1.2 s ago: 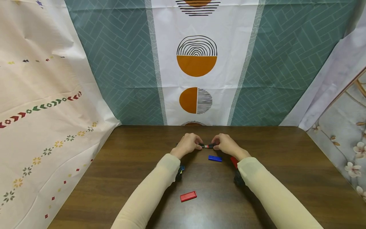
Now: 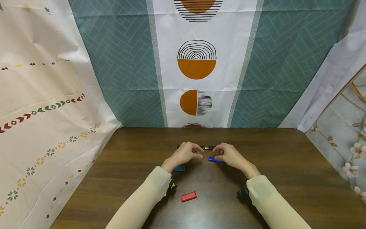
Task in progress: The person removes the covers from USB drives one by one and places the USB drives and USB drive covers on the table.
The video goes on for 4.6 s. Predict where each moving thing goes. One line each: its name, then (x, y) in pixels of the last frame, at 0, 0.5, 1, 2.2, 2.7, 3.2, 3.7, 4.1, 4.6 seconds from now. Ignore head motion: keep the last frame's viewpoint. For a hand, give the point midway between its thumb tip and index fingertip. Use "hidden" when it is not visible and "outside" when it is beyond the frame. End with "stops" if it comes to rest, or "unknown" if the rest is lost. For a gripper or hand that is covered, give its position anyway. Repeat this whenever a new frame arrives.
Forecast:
blue USB drive: (216, 160) (215, 159) (215, 160) (211, 155) (204, 149) (198, 148) (196, 148) stops
blue USB cap: (210, 158) (210, 159) (210, 159) (205, 154) (198, 148) (192, 147) (189, 147) stops
left hand: (202, 155) (203, 157) (203, 158) (203, 153) (198, 149) (193, 149) (190, 149) stops
right hand: (212, 156) (214, 160) (214, 161) (209, 156) (203, 151) (197, 149) stops

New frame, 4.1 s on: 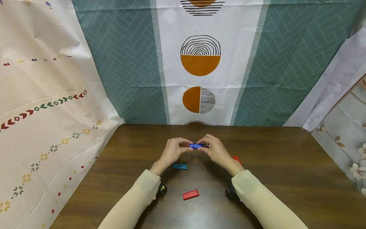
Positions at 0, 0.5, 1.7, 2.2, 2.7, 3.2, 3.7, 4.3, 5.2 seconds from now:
blue USB drive: (197, 146) (198, 146) (204, 143) (202, 145) (198, 147) (192, 149) (190, 151) stops
blue USB cap: (191, 146) (192, 145) (185, 142) (185, 143) (181, 146) stops
left hand: (191, 147) (192, 147) (185, 144) (185, 145) (181, 148) (178, 150) (178, 152) (179, 151) (179, 149)
right hand: (196, 148) (197, 147) (203, 145) (200, 146) (197, 148) (190, 150) (189, 152) stops

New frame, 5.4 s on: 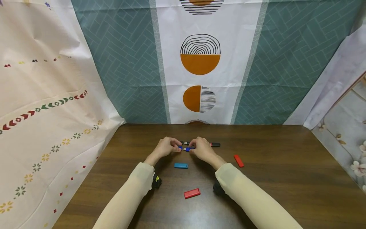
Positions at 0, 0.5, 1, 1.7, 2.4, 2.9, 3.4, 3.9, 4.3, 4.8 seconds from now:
orange-red USB drive: (239, 162) (239, 162) (239, 162) (239, 162) (239, 162) (239, 160) (239, 160) (240, 160) (239, 159) (226, 157)
orange-red USB cap: (236, 156) (236, 156) (236, 156) (236, 156) (236, 156) (236, 156) (236, 156) (236, 157) (234, 157) (220, 155)
left hand: (180, 148) (186, 148) (192, 151) (203, 154) (213, 155) (217, 156) (219, 157) (221, 158) (221, 158) (215, 158)
right hand: (188, 150) (197, 149) (209, 151) (226, 156) (238, 160) (238, 161) (238, 162) (240, 163) (238, 161) (225, 159)

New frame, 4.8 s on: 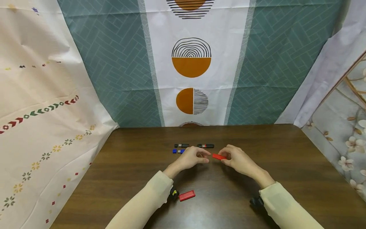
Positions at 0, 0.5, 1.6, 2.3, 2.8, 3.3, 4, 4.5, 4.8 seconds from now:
orange-red USB drive: (220, 157) (210, 157) (203, 146) (205, 147) (209, 146) (209, 146) (209, 150) stops
orange-red USB cap: (214, 155) (204, 157) (197, 145) (199, 147) (196, 146) (197, 147) (198, 150) stops
left hand: (208, 158) (204, 158) (197, 146) (199, 148) (197, 146) (198, 148) (198, 151) stops
right hand: (219, 159) (210, 159) (202, 147) (205, 149) (208, 147) (209, 148) (209, 151) stops

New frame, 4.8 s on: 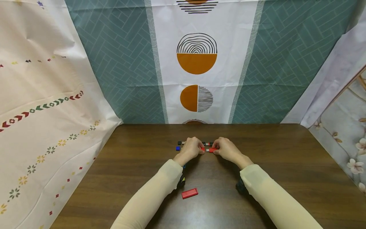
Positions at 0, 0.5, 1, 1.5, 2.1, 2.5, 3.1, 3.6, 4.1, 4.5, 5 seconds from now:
glossy red USB drive: (191, 193) (191, 193) (191, 193) (191, 193) (191, 193) (191, 193) (191, 193) (190, 193) (190, 193) (191, 192) (193, 185)
glossy red USB cap: (184, 195) (184, 195) (184, 195) (184, 195) (184, 195) (184, 195) (184, 195) (184, 196) (185, 196) (185, 194) (187, 186)
left hand: (203, 151) (203, 151) (201, 148) (199, 152) (191, 165) (188, 173) (184, 184) (182, 189) (183, 190) (183, 191) (186, 186)
right hand: (212, 151) (211, 151) (212, 150) (209, 156) (201, 169) (197, 177) (191, 188) (189, 194) (189, 196) (190, 195) (192, 188)

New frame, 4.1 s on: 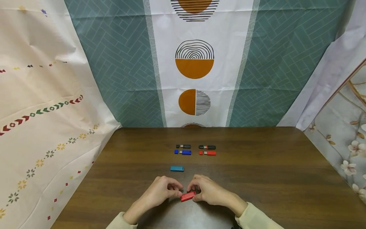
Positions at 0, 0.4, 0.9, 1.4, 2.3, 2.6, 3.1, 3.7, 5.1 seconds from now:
glossy red USB drive: (189, 196) (189, 195) (191, 188) (200, 180) (207, 165) stops
glossy red USB cap: (183, 198) (183, 197) (185, 189) (194, 180) (201, 165) stops
left hand: (181, 193) (181, 194) (184, 188) (194, 180) (201, 166) stops
right hand: (188, 198) (188, 198) (190, 190) (199, 181) (206, 167) stops

